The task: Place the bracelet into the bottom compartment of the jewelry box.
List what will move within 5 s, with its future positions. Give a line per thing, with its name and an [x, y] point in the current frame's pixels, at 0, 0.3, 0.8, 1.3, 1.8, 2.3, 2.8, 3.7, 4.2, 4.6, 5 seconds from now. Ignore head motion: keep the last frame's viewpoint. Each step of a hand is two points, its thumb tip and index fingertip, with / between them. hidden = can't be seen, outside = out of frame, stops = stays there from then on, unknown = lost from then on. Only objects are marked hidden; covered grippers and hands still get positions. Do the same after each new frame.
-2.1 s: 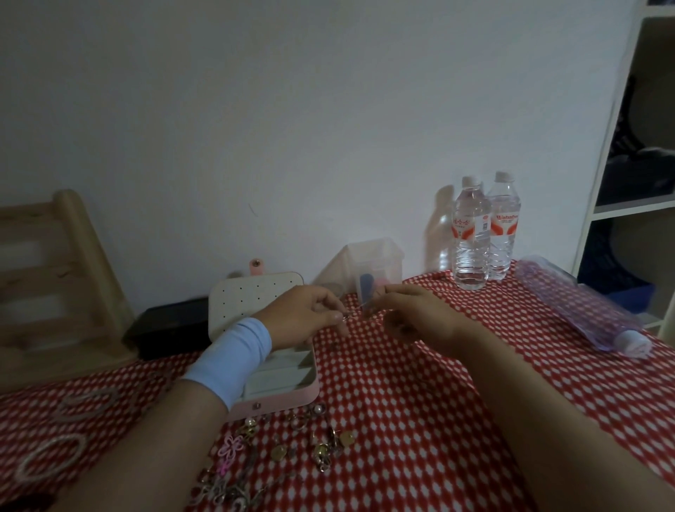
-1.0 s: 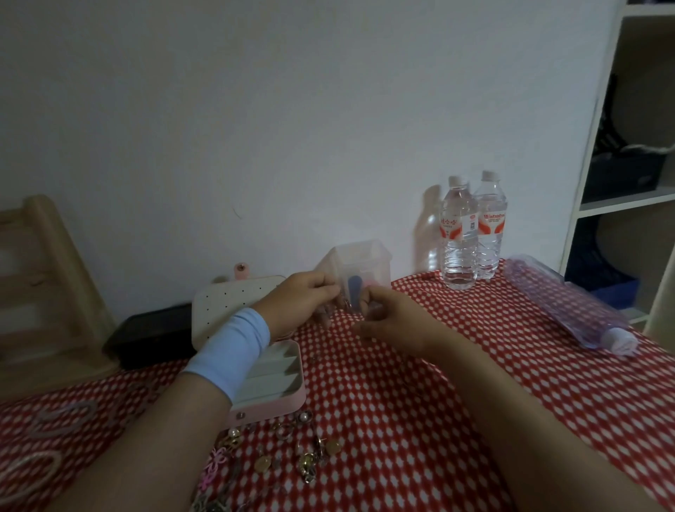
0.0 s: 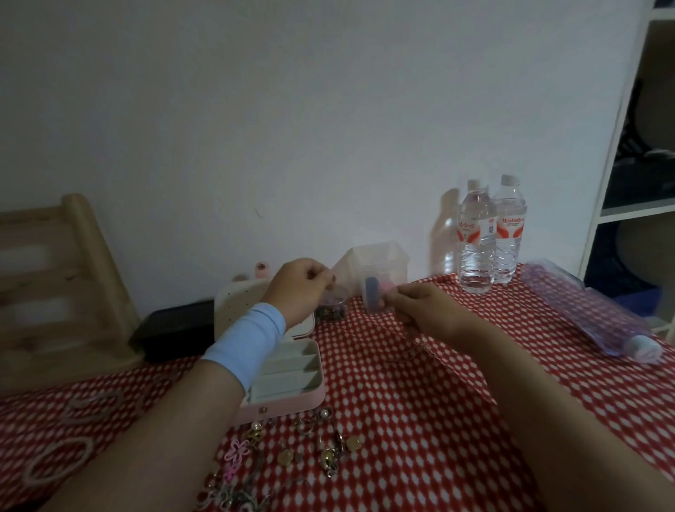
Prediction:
thin fine chain necklace: [364, 292] [393, 318] hidden hidden hidden hidden hidden hidden hidden hidden hidden
long silver chain necklace: [245, 498] [245, 498] [245, 498] [245, 498] [245, 498] [245, 498] [245, 498] [236, 445] [238, 400] [235, 381] [244, 410]
left hand: [325, 272]/[332, 284] [338, 312]/[335, 328] [389, 352]/[390, 357] [349, 343]/[347, 345] [329, 348]/[336, 346] [304, 416]/[311, 413] [272, 425]/[276, 410] [236, 436]/[244, 434] [211, 399]/[229, 421] [204, 406]/[216, 438] [221, 415]/[227, 446]
right hand: [389, 296]/[383, 314] [395, 317]/[393, 318] [397, 364]/[385, 350] [393, 326]/[397, 341] [367, 342]/[359, 338] [319, 413]/[322, 406] [302, 415]/[312, 415] [246, 411]/[242, 431] [261, 365]/[248, 404] [288, 303]/[272, 335] [294, 320]/[313, 354]

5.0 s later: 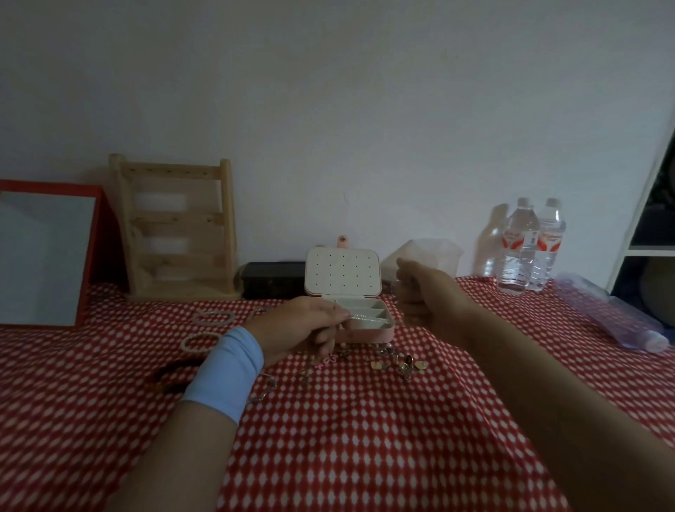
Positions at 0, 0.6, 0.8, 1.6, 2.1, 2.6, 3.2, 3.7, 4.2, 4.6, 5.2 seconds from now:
long silver chain necklace: [356, 317] [360, 381] [358, 388] [386, 387] [386, 387] [386, 387] [386, 387] [386, 387] [386, 387] [386, 387] [373, 392]
short dark metal chain: hidden hidden hidden [305, 370] [318, 314] [431, 318] [490, 285] [472, 288] [465, 322] [456, 341] [456, 341]
left hand: [346, 313]/[353, 331] [335, 379]/[343, 379] [319, 386]/[337, 377] [289, 377]/[296, 382] [295, 325]/[306, 339] [416, 301]/[422, 311] [464, 273]/[477, 281] [450, 286]/[456, 290] [446, 324]/[452, 323] [435, 326]/[446, 320] [359, 386]/[361, 388]
right hand: [397, 264]/[414, 284] [379, 371]/[381, 372] [384, 381]/[378, 377] [318, 357]/[316, 367] [335, 307]/[333, 323] [449, 289]/[440, 313] [493, 281]/[488, 274] [477, 298]/[489, 311] [471, 326]/[468, 325] [474, 336]/[459, 325] [385, 386]/[382, 382]

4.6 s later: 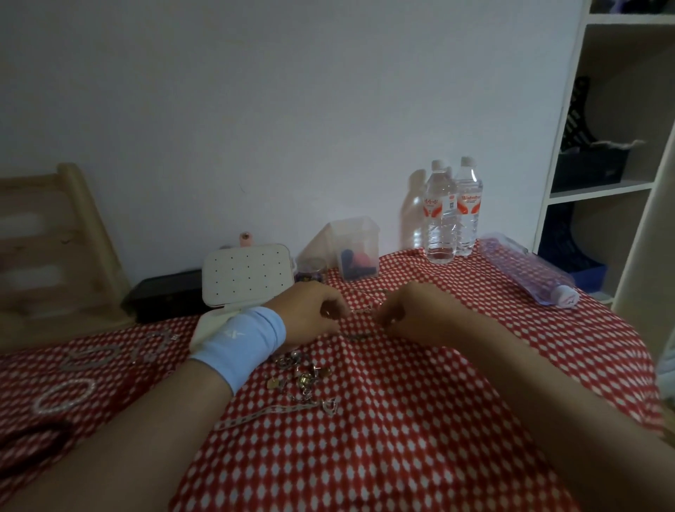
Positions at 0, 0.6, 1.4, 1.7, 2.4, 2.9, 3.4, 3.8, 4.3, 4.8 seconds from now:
long silver chain necklace: [281, 410] [265, 419] [224, 329] [217, 318] [314, 353] [390, 363] [390, 353] stops
red bracelet: [127, 391] [127, 391] [127, 391] [127, 391] [127, 391] [127, 391] [127, 391] [127, 391] [101, 387] [205, 278]
left hand: [340, 323]/[353, 314] [242, 420]/[248, 418] [197, 324]/[205, 344] [173, 287]/[170, 308] [283, 349]/[272, 370] [353, 338]/[334, 360] [326, 334]/[329, 336] [128, 378]/[139, 373] [102, 402]/[117, 378] [200, 286]/[206, 291]
right hand: [386, 325]/[371, 315] [275, 411]/[275, 405] [250, 331]/[253, 341] [263, 321]/[255, 339] [364, 336]/[368, 347] [429, 353]/[425, 351] [379, 332]/[370, 326] [167, 385]/[154, 387] [105, 387]/[112, 379] [220, 274]/[207, 265]

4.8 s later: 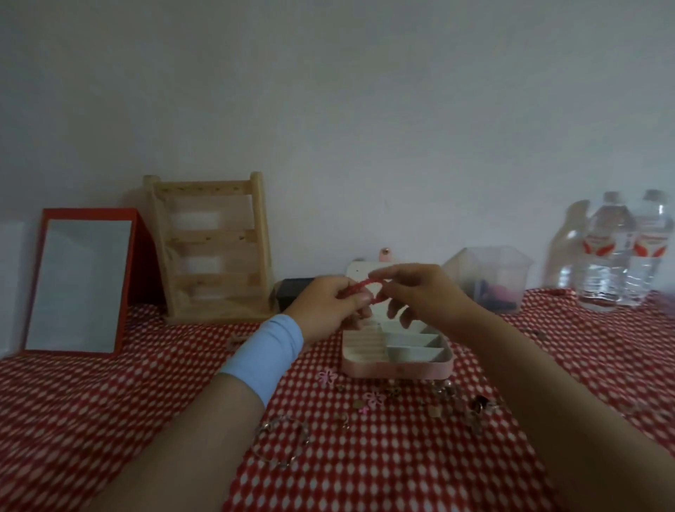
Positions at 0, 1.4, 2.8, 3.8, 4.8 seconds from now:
red bracelet: [368, 288] [404, 326] hidden hidden hidden
pink charm bracelet: hidden hidden [313, 314] [414, 323] hidden
left hand: [364, 295]/[369, 301] [392, 318]/[397, 314] [311, 322]/[315, 315] [398, 332]/[409, 319] [274, 334]/[281, 325]
right hand: [383, 287]/[371, 276] [426, 319]/[406, 320] [328, 305]/[318, 301] [423, 327]/[421, 324] [326, 331]/[315, 331]

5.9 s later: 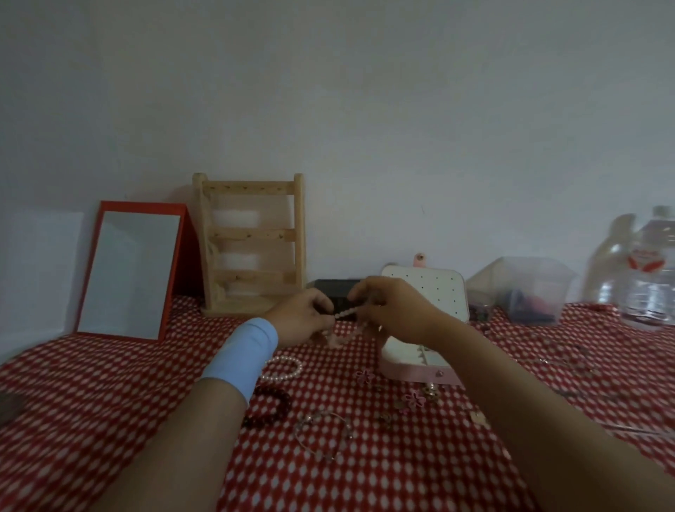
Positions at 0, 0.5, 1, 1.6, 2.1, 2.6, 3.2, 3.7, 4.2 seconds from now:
pale translucent bead bracelet: [346, 320] [421, 314] [452, 319] [456, 339] [449, 342] [454, 346] [460, 350] stops
white pearl bracelet: [281, 368] [281, 368] [281, 368] [281, 368] [281, 368] [281, 368] [291, 370] [386, 321] [445, 324]
left hand: [335, 317]/[334, 314] [389, 315]/[398, 308] [446, 325]/[439, 309] [448, 336]/[449, 338] [434, 339]/[439, 340] [301, 354]/[311, 337] [293, 365]/[296, 361] [392, 314]/[398, 321] [436, 328]/[441, 319]
right hand: [360, 310]/[354, 306] [440, 316]/[435, 299] [454, 305]/[454, 297] [459, 341]/[452, 336] [457, 341]/[447, 342] [344, 333]/[337, 334] [304, 358]/[304, 353] [398, 298]/[396, 293] [457, 318]/[451, 312]

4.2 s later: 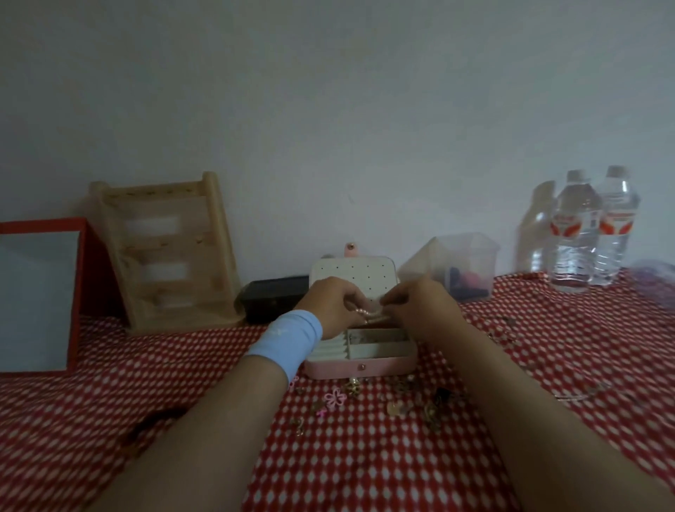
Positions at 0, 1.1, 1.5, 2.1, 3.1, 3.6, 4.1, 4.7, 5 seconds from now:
dark red bead bracelet: [151, 429] [151, 429] [149, 433] [147, 439] [346, 327] [383, 354] [385, 357] [365, 366] [352, 372]
left hand: [362, 319]/[367, 309] [357, 316]/[352, 334] [288, 338]/[293, 336] [174, 419]/[184, 410] [335, 331]/[344, 323] [362, 348]/[367, 343] [371, 350]/[367, 356] [254, 398]/[264, 389] [231, 443]/[232, 428]
right hand: [385, 306]/[379, 300] [378, 319]/[383, 330] [327, 316]/[320, 317] [203, 418]/[179, 422] [364, 323]/[355, 316] [403, 345]/[388, 344] [407, 344]/[388, 350] [279, 379]/[266, 374] [235, 432]/[239, 424]

